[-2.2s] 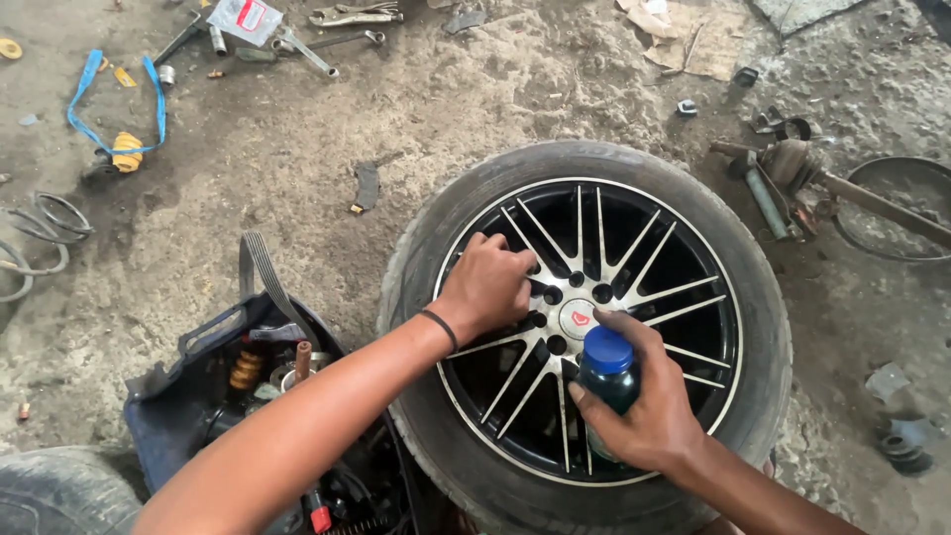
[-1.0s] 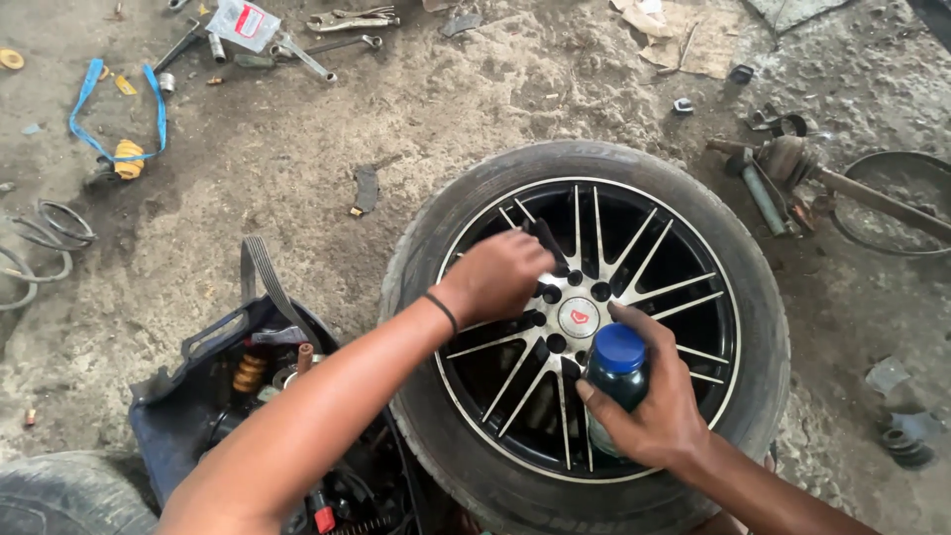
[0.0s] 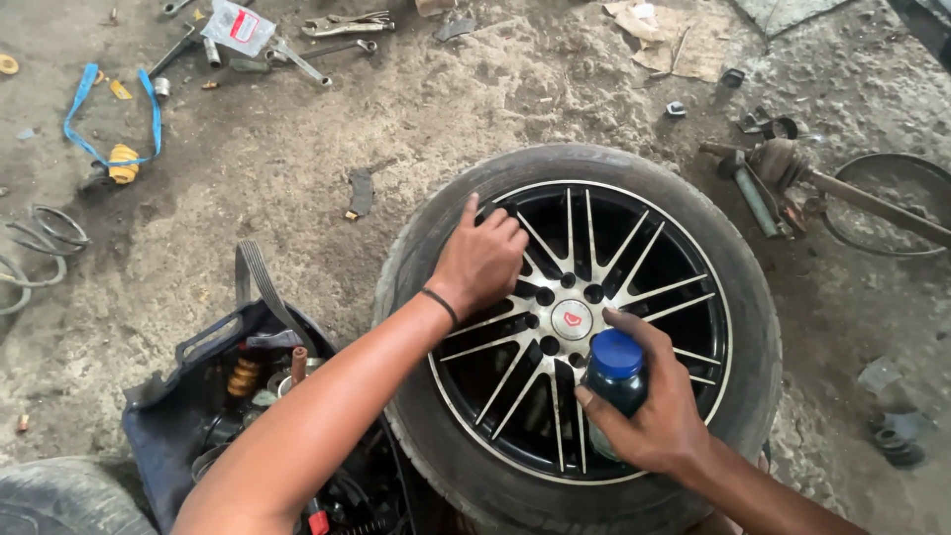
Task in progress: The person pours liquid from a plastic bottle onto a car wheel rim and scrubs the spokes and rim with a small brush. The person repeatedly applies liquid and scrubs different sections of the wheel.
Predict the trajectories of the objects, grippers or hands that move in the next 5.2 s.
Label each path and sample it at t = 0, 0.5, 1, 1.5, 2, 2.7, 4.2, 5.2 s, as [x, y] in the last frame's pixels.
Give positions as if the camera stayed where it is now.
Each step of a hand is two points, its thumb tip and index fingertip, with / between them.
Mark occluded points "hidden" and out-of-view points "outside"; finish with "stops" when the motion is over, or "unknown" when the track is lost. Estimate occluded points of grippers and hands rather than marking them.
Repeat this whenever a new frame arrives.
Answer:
plastic bottle with blue cap: [614, 389] [615, 389] [614, 387] [616, 384] [615, 389] [629, 377] [651, 372] [663, 371]
small black scrubbing sponge: [492, 214] [525, 256] [545, 263] [502, 182] [528, 198] [559, 220] hidden [565, 311]
left hand: [516, 248]/[512, 251] [515, 259]/[528, 262] [538, 280]/[564, 262] [474, 168]/[482, 186] [548, 231]/[553, 226] [571, 235]/[577, 214] [586, 240]/[596, 256] [551, 336]/[566, 328]
right hand: [583, 393]/[614, 314] [582, 394]/[612, 313] [583, 388]/[615, 308] [583, 388]/[615, 306] [584, 391]/[613, 309] [599, 369]/[633, 289] [621, 359]/[666, 283] [631, 360]/[678, 282]

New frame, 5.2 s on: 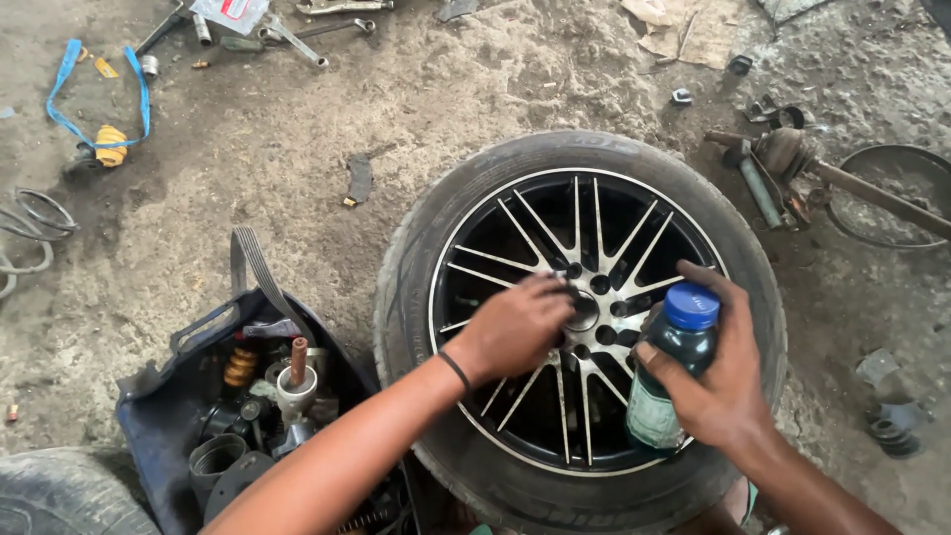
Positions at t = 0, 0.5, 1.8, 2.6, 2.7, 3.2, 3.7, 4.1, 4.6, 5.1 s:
plastic bottle with blue cap: [673, 363] [660, 392] [671, 389] [670, 392] [670, 393] [669, 394] [664, 392] [661, 394] [661, 393] [658, 386]
small black scrubbing sponge: [571, 302] [680, 297] [649, 304] [639, 309] [637, 308] [627, 311] [624, 315] [624, 314] [629, 311] [629, 298]
left hand: [556, 327]/[572, 319] [648, 348]/[674, 329] [645, 343]/[653, 318] [648, 347]/[645, 314] [649, 342]/[644, 313] [647, 348]/[634, 318] [634, 343]/[629, 326] [627, 339]/[628, 327] [627, 339]/[632, 325] [619, 309]/[633, 305]
right hand: [641, 352]/[688, 273] [628, 359]/[648, 286] [630, 361]/[634, 302] [629, 372]/[623, 310] [631, 376]/[622, 309] [631, 383]/[618, 314] [636, 395]/[611, 320] [633, 390]/[612, 324] [631, 385]/[618, 330] [629, 382]/[618, 307]

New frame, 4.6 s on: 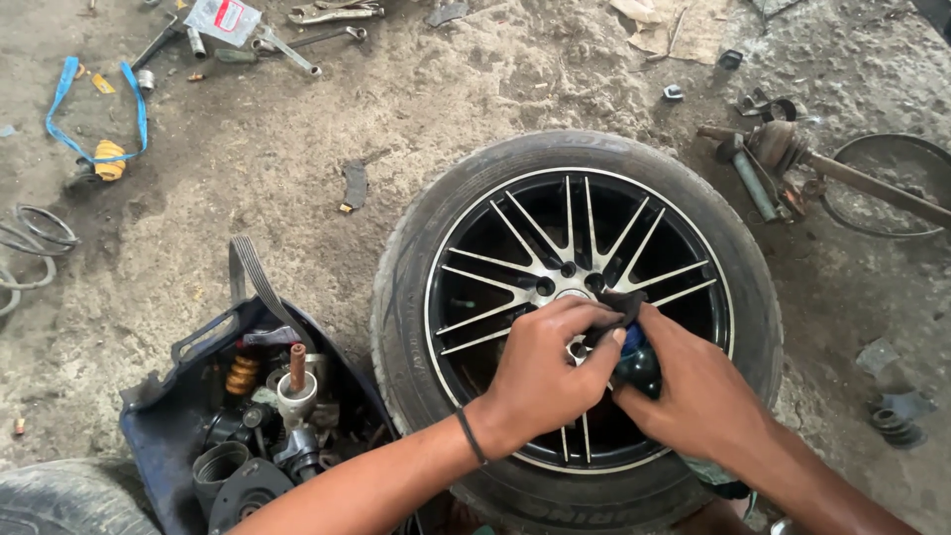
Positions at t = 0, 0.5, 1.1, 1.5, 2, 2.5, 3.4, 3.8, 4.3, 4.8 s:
plastic bottle with blue cap: [655, 389] [652, 382] [683, 344] [706, 354] [706, 362] [699, 359] [704, 372] [710, 372] [706, 369] [701, 369]
small black scrubbing sponge: [620, 309] [619, 296] [632, 204] [603, 182] [628, 203] [645, 218] [615, 243] [607, 250] [655, 201] [655, 219]
left hand: [618, 336]/[624, 323] [610, 307]/[624, 303] [631, 204]/[630, 199] [598, 194]/[616, 208] [631, 215]/[628, 230] [634, 234]/[635, 252] [623, 275]/[623, 266] [600, 286]/[611, 283] [657, 214]/[667, 206] [655, 258]/[660, 253]
right hand: [625, 383]/[612, 328] [623, 379]/[611, 305] [659, 328]/[706, 251] [678, 339]/[720, 263] [671, 346]/[711, 268] [662, 344]/[704, 265] [667, 359]/[699, 282] [675, 361]/[714, 283] [673, 358]/[714, 280] [669, 357]/[709, 278]

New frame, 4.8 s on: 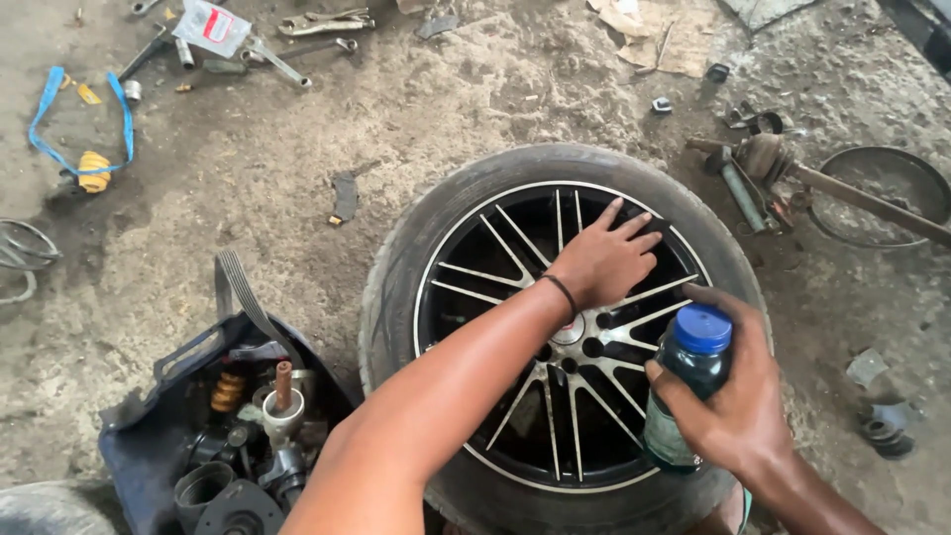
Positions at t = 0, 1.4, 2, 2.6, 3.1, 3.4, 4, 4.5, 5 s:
plastic bottle with blue cap: [688, 383] [699, 383] [692, 380] [678, 379] [668, 375] [682, 379] [674, 381] [675, 383] [711, 360]
small black scrubbing sponge: [642, 230] [649, 221] [684, 259] [656, 277] [654, 289] [607, 324] [590, 331] [588, 343] [610, 315]
left hand: [642, 269]/[647, 264] [650, 216]/[646, 233] [684, 261]/[675, 275] [653, 309]/[649, 309] [640, 330]/[653, 318] [596, 348]/[593, 343] [570, 364]/[583, 355] [570, 370]/[580, 364] [602, 344]/[606, 352]
right hand: [656, 371]/[694, 291] [668, 367]/[721, 288] [663, 364]/[714, 286] [646, 366]/[692, 282] [637, 363]/[678, 280] [652, 370]/[694, 284] [642, 371]/[678, 289] [641, 372]/[671, 290] [682, 341]/[731, 260]

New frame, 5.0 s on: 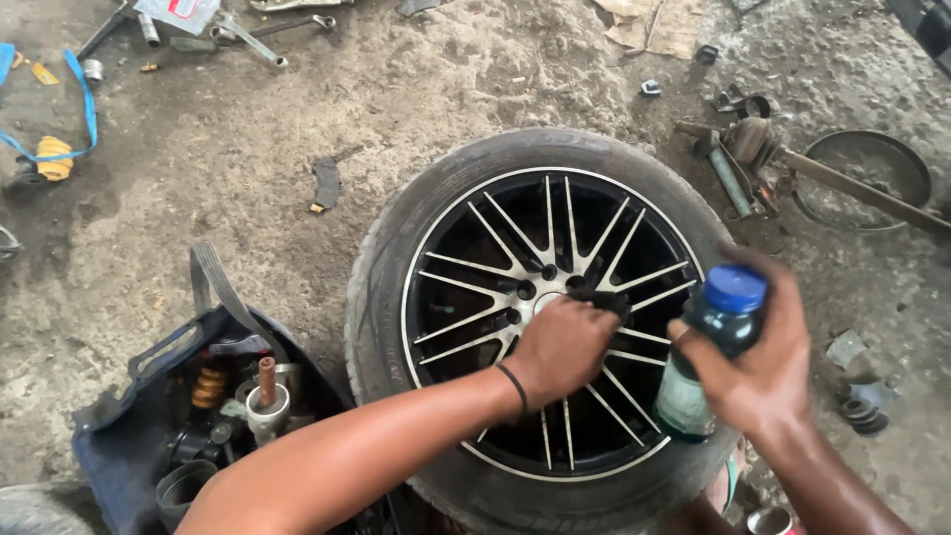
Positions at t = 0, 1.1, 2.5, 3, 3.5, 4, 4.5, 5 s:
plastic bottle with blue cap: [710, 351] [745, 363] [714, 378] [700, 379] [695, 374] [695, 374] [715, 378] [725, 380]
small black scrubbing sponge: [606, 305] [636, 320] [676, 288] [667, 282] [663, 286] [657, 319] [661, 342] [665, 350]
left hand: [598, 334]/[602, 341] [618, 346]/[635, 340] [654, 322]/[674, 313] [657, 313]/[679, 304] [657, 329]/[678, 311] [668, 367]/[680, 353] [647, 357]/[652, 352] [636, 360]/[653, 352]
right hand: [682, 332]/[732, 249] [716, 345]/[772, 263] [683, 368]/[726, 285] [672, 366]/[705, 286] [663, 360]/[701, 283] [666, 368]/[697, 283] [682, 366]/[724, 288] [693, 368]/[740, 288]

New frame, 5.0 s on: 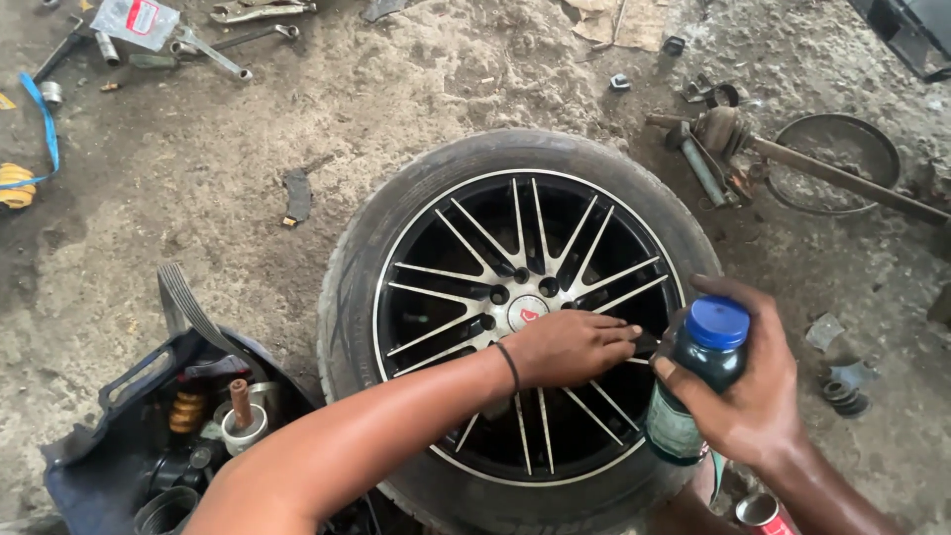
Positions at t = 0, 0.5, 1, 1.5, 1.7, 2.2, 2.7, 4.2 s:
plastic bottle with blue cap: [695, 376] [693, 379] [692, 386] [663, 380] [653, 382] [637, 401] [642, 413] [612, 379]
small black scrubbing sponge: [642, 346] [619, 360] [530, 329] [544, 333] [521, 319] [661, 331] [669, 365] [660, 345]
left hand: [614, 357]/[631, 348] [601, 398]/[616, 388] [518, 365]/[528, 358] [530, 377]/[549, 361] [533, 321]/[540, 320] [623, 380]/[644, 362] [643, 403]/[656, 367] [642, 458]/[582, 396]
right hand: [664, 365]/[706, 283] [661, 368]/[703, 287] [661, 380]/[698, 302] [629, 378]/[655, 297] [618, 384]/[640, 305] [595, 386]/[597, 319] [628, 393]/[636, 291] [684, 371]/[634, 307]

